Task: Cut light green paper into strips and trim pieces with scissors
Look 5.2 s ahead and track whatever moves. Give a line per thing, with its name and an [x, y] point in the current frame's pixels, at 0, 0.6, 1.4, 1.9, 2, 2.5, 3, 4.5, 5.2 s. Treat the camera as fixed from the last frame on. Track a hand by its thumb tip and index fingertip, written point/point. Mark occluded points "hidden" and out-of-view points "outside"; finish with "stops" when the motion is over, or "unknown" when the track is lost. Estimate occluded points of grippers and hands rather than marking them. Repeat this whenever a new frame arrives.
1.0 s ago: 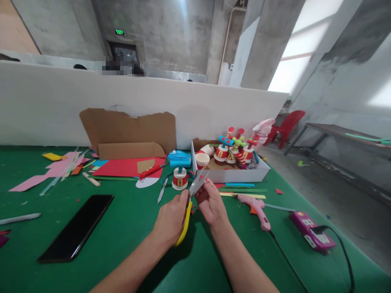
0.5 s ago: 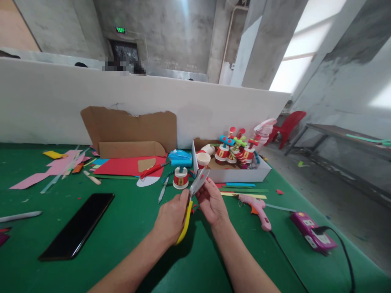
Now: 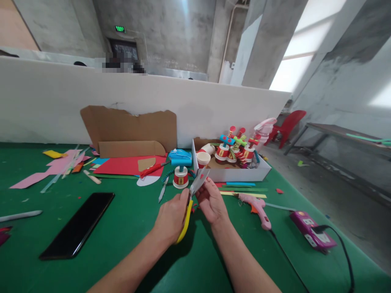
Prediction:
small red paper piece: [203, 174] [203, 175] [203, 174] [203, 175] [203, 175] [203, 177] [203, 175] [202, 178] [213, 175]
right hand: [202, 179]/[203, 178] [202, 179]/[204, 179] [202, 179]/[203, 178] [201, 179]/[203, 179] [201, 179]/[203, 178] [202, 179]/[204, 178] [201, 179]/[203, 178] [201, 178]/[203, 180] [212, 175]/[214, 179]

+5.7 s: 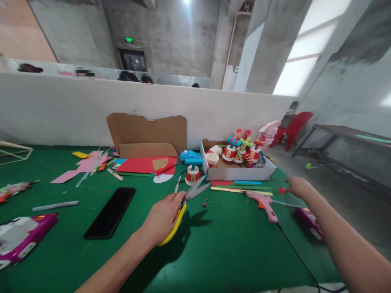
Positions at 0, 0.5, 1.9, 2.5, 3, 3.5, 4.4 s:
scissors with red and yellow handles: [183, 205] [173, 211] [145, 205] stops
stack of colored paper with red top sheet: [144, 165] [144, 165] [144, 165] [144, 165] [150, 162] [150, 160] [151, 159]
left hand: [176, 210]/[184, 201] [170, 220]/[177, 208] [160, 163]/[158, 164] [164, 164]/[163, 162] [164, 168]/[166, 164] [155, 155]/[157, 157] [150, 171]/[161, 157]
right hand: [283, 180]/[286, 185] [166, 231]/[161, 236] [173, 209]/[171, 216] stops

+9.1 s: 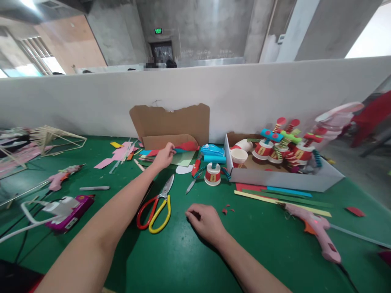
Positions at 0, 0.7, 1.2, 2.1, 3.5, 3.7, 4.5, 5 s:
stack of colored paper with red top sheet: [173, 151] [170, 154] [170, 155] [171, 154] [173, 155] [176, 154] [172, 160] [172, 160]
brown cardboard box lid: [170, 125] [170, 125] [170, 125] [170, 125] [170, 125] [170, 125] [165, 141] [166, 126]
left hand: [170, 154]/[175, 148] [162, 161]/[168, 154] [164, 160]/[171, 156] [172, 164]/[176, 164] [171, 162]/[175, 161] [169, 160]/[171, 162] [166, 135]/[164, 135] [166, 118]/[167, 118]

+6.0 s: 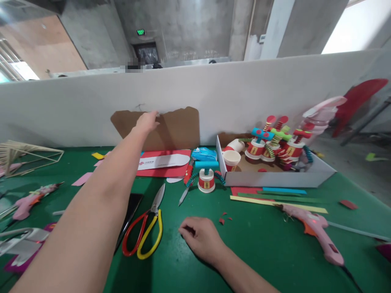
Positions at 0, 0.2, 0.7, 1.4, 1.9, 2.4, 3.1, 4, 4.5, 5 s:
brown cardboard box lid: [158, 129] [158, 128] [156, 131] [154, 136] [151, 132] stops
left hand: [158, 122]/[158, 114] [160, 128]/[162, 116] [174, 178]/[177, 166] [160, 129]/[157, 131] [159, 123]/[153, 123] [159, 141]/[159, 131] [162, 160]/[164, 161] [162, 168]/[165, 169] [163, 170]/[167, 163] [164, 170]/[167, 164]

